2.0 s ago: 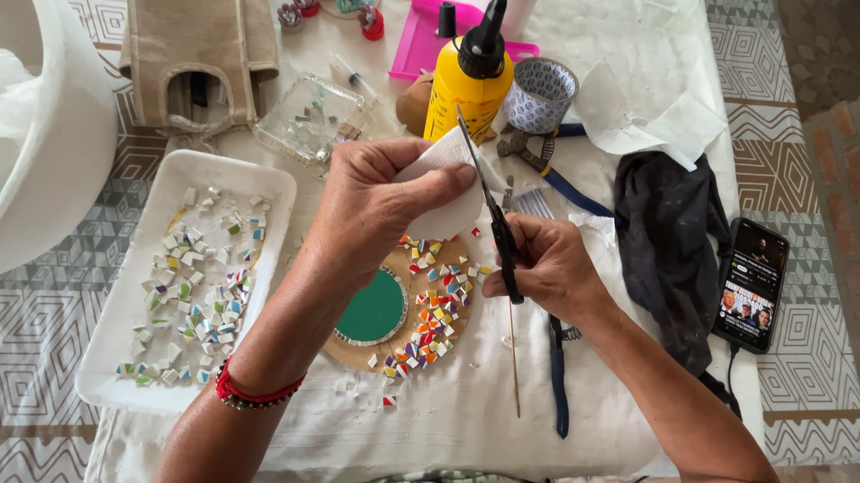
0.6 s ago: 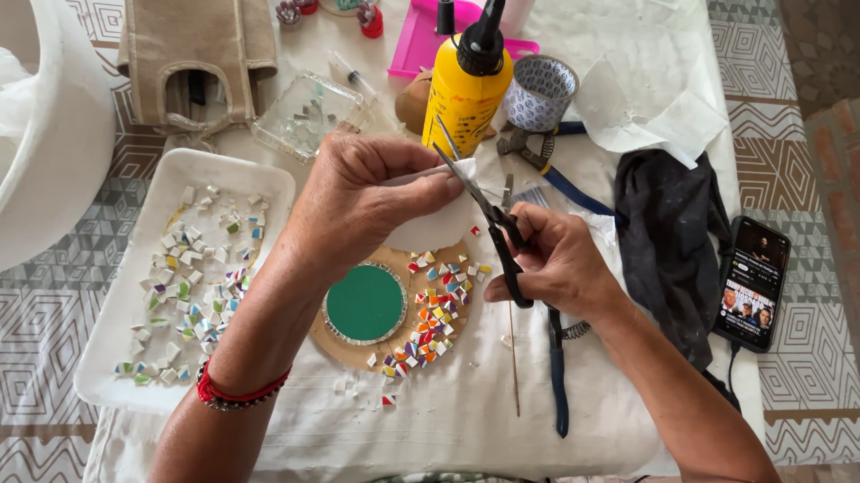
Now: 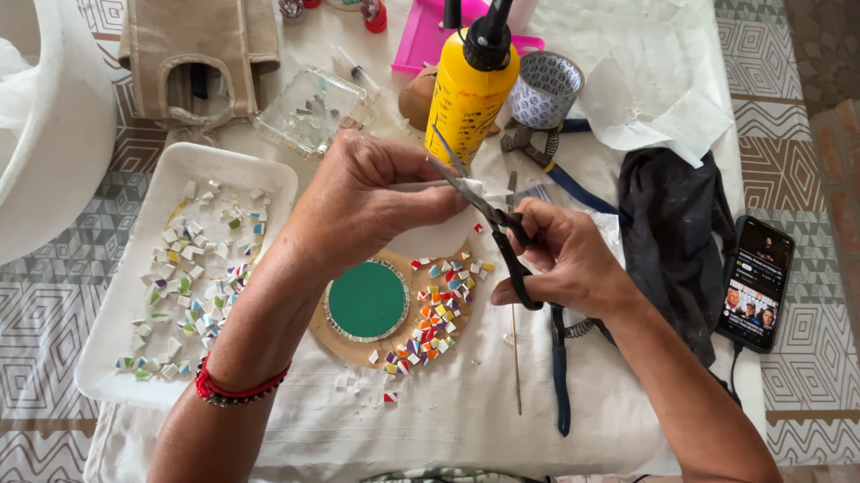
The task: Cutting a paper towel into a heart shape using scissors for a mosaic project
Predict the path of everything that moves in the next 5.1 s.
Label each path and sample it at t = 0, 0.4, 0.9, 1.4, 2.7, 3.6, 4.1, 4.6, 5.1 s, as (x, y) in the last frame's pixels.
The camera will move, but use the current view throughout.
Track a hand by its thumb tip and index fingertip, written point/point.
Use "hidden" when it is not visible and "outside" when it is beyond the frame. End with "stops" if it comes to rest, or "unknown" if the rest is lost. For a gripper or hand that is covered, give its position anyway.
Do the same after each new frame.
white paper towel cutout: (437, 217) (433, 222) (437, 227) (492, 233) (500, 215) (520, 188) (524, 186) (505, 207) (493, 252)
black-handled scissors: (490, 215) (490, 218) (489, 220) (528, 228) (668, 220) (710, 177) (719, 174) (693, 205) (669, 215)
left hand: (467, 193)/(471, 209) (458, 204)/(467, 219) (456, 219)/(457, 233) (515, 222)/(514, 230) (496, 182)/(475, 179) (489, 162)/(498, 138) (491, 164)/(500, 138) (484, 216)/(488, 154) (494, 251)/(513, 199)
right hand: (490, 300)/(532, 251) (501, 302)/(545, 254) (500, 307)/(545, 255) (526, 306)/(561, 285) (525, 238)/(562, 202) (578, 190)/(619, 168) (586, 185)/(626, 166) (566, 211)/(588, 192) (537, 229)/(579, 199)

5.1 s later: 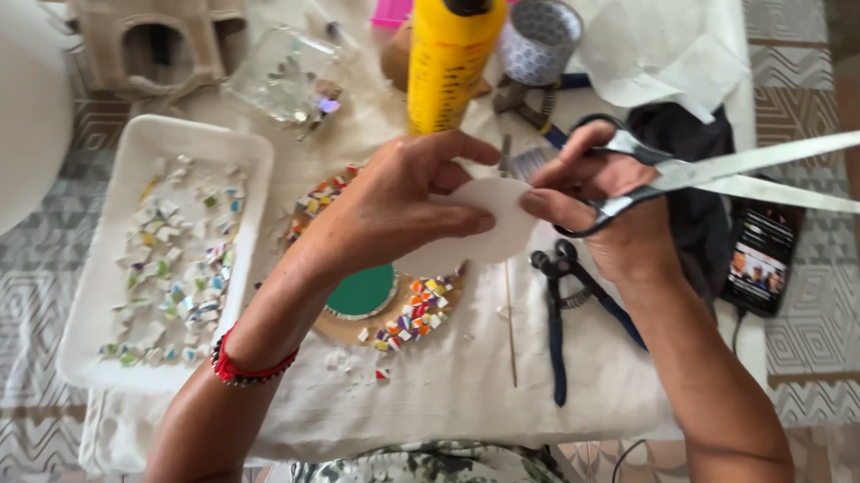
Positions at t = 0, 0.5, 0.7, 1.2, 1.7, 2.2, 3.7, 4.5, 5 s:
white paper towel cutout: (477, 225) (453, 172) (448, 146) (428, 107) (432, 100) (430, 129) (462, 130) (454, 129) (441, 118)
black-handled scissors: (668, 178) (629, 118) (613, 124) (549, 153) (517, 184) (512, 197) (527, 192) (514, 193) (508, 187)
left hand: (476, 225)/(497, 166) (459, 162)/(432, 137) (452, 155)/(406, 76) (435, 114)/(358, 12) (436, 115)/(355, 15) (422, 111)/(394, 121) (501, 175)/(488, 144) (499, 168)/(474, 135) (485, 153)/(461, 116)
right hand: (524, 199)/(569, 164) (561, 180)/(561, 181) (565, 208)/(558, 182) (552, 246)/(515, 222) (503, 253)/(495, 235) (518, 281)/(482, 244) (500, 285)/(487, 243) (478, 290)/(490, 242) (462, 271)/(489, 241)

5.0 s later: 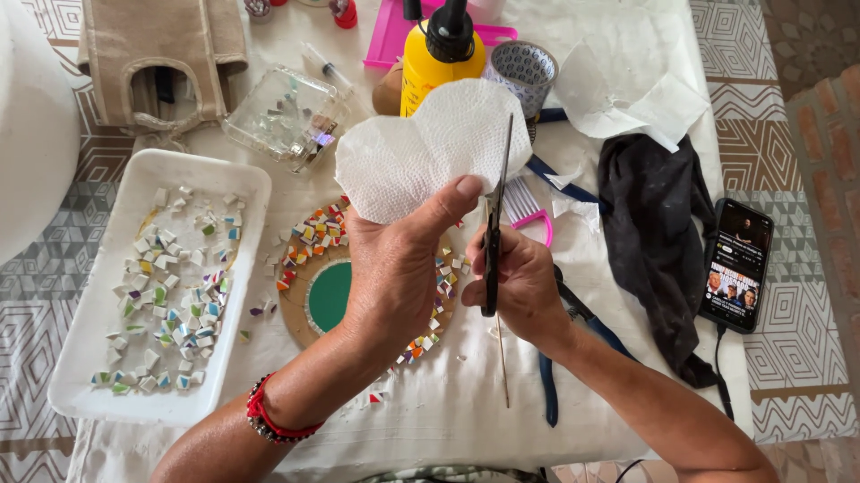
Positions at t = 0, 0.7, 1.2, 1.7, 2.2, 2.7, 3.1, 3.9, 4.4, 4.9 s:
left hand: (472, 181)/(450, 149) (475, 184)/(448, 141) (484, 191)/(458, 157) (469, 177)/(455, 165) (481, 187)/(461, 172) (473, 183)/(460, 167) (485, 188)/(464, 187) (475, 176)/(455, 174) (478, 181)/(452, 195) (467, 175)/(432, 189)
right hand: (453, 292)/(479, 263) (458, 312)/(473, 271) (462, 307)/(481, 261) (445, 303)/(476, 278) (460, 302)/(480, 263) (446, 298)/(478, 277) (467, 307)/(479, 263) (444, 305)/(475, 282) (454, 300)/(478, 260) (450, 293)/(483, 273)

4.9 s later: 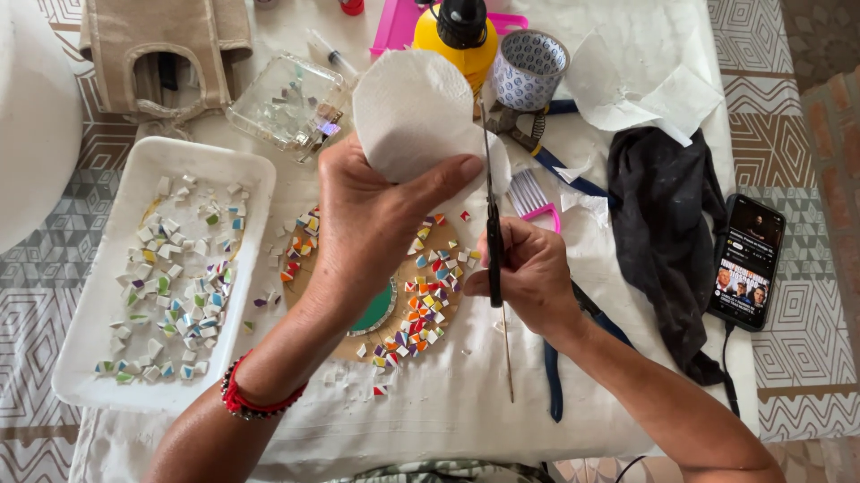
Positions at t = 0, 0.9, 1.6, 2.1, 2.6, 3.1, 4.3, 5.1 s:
white paper towel cutout: (427, 130) (432, 144) (426, 140) (436, 151) stops
left hand: (478, 163)/(441, 178) (473, 162)/(441, 164) (465, 153)/(436, 149) (477, 169)/(452, 156) (481, 168)/(459, 157) (483, 164)/(460, 155) (483, 171)/(461, 153) (480, 163)/(453, 143)
right hand: (456, 285)/(490, 265) (464, 296)/(484, 260) (462, 294)/(489, 262) (458, 294)/(494, 254) (458, 284)/(495, 259) (461, 271)/(509, 260) (463, 293)/(496, 239) (463, 271)/(520, 256)

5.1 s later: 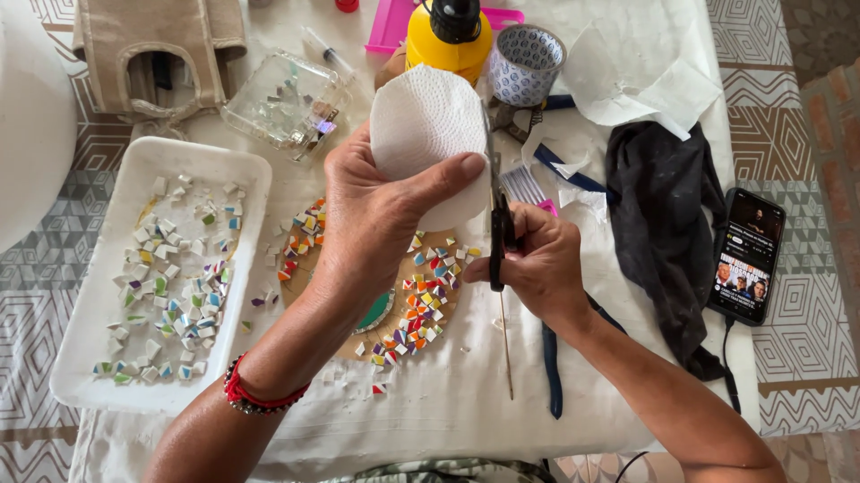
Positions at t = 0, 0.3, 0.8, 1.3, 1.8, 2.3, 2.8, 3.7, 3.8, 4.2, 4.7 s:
white paper towel cutout: (430, 145) (427, 142) (427, 141) (432, 159) (428, 156) (426, 156) (436, 162) (492, 165) (507, 182) (488, 212) (419, 135)
black-handled scissors: (497, 195) (518, 189) (501, 195) (493, 195) (492, 193) (490, 194) (496, 192) (573, 171) (591, 160) (570, 166) (499, 203)
left hand: (475, 160)/(448, 141) (464, 155)/(455, 159) (461, 158)/(442, 157) (470, 162)/(450, 150) (470, 156)/(441, 153) (468, 157)/(441, 150) (476, 165)/(448, 160) (482, 171)/(447, 169) (497, 185)/(463, 180) (506, 222)/(504, 184) (444, 144)/(422, 108)
right hand: (461, 270)/(518, 253) (491, 257)/(496, 232) (474, 279)/(507, 233) (464, 284)/(500, 230) (464, 276)/(511, 243) (460, 276)/(516, 245) (465, 270)/(518, 244) (511, 239)/(517, 210) (532, 218)/(530, 199) (516, 211)/(526, 208) (473, 283)/(491, 230)

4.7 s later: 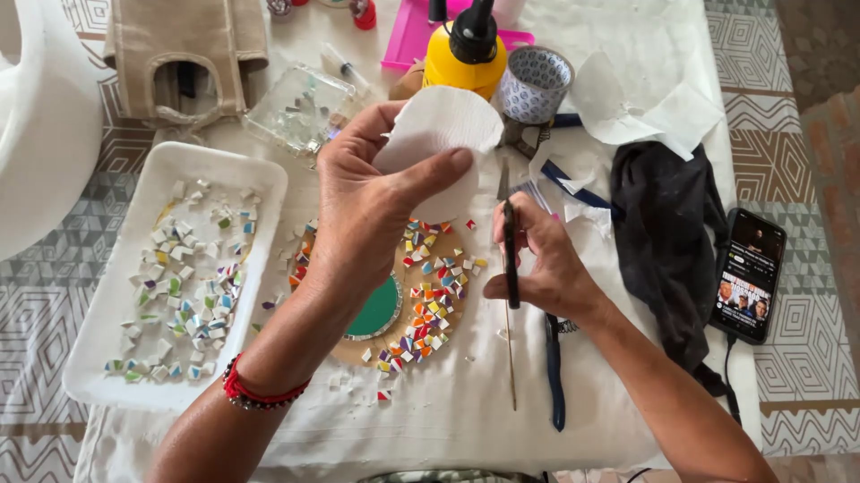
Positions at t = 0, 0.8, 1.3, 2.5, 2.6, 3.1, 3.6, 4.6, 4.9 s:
white paper towel cutout: (438, 148) (461, 170) (451, 167) (451, 189) (449, 184) (453, 174) (449, 192) (440, 198) (435, 200)
black-handled scissors: (509, 215) (503, 202) (497, 200) (494, 211) (495, 211) (495, 201) (494, 207) stops
left hand: (463, 157)/(441, 122) (486, 176)/(463, 150) (476, 171)/(439, 131) (476, 206)/(447, 135) (477, 201)/(451, 142) (464, 159)/(441, 131) (471, 176)/(451, 140) (460, 191)/(456, 139) (456, 196)/(451, 141)
right hand: (483, 291)/(501, 241) (475, 280)/(518, 251) (481, 274)/(537, 256) (486, 290)/(546, 257) (484, 289)/(546, 258) (485, 287)/(524, 263) (485, 291)/(532, 258) (480, 286)/(516, 246) (483, 287)/(520, 250)

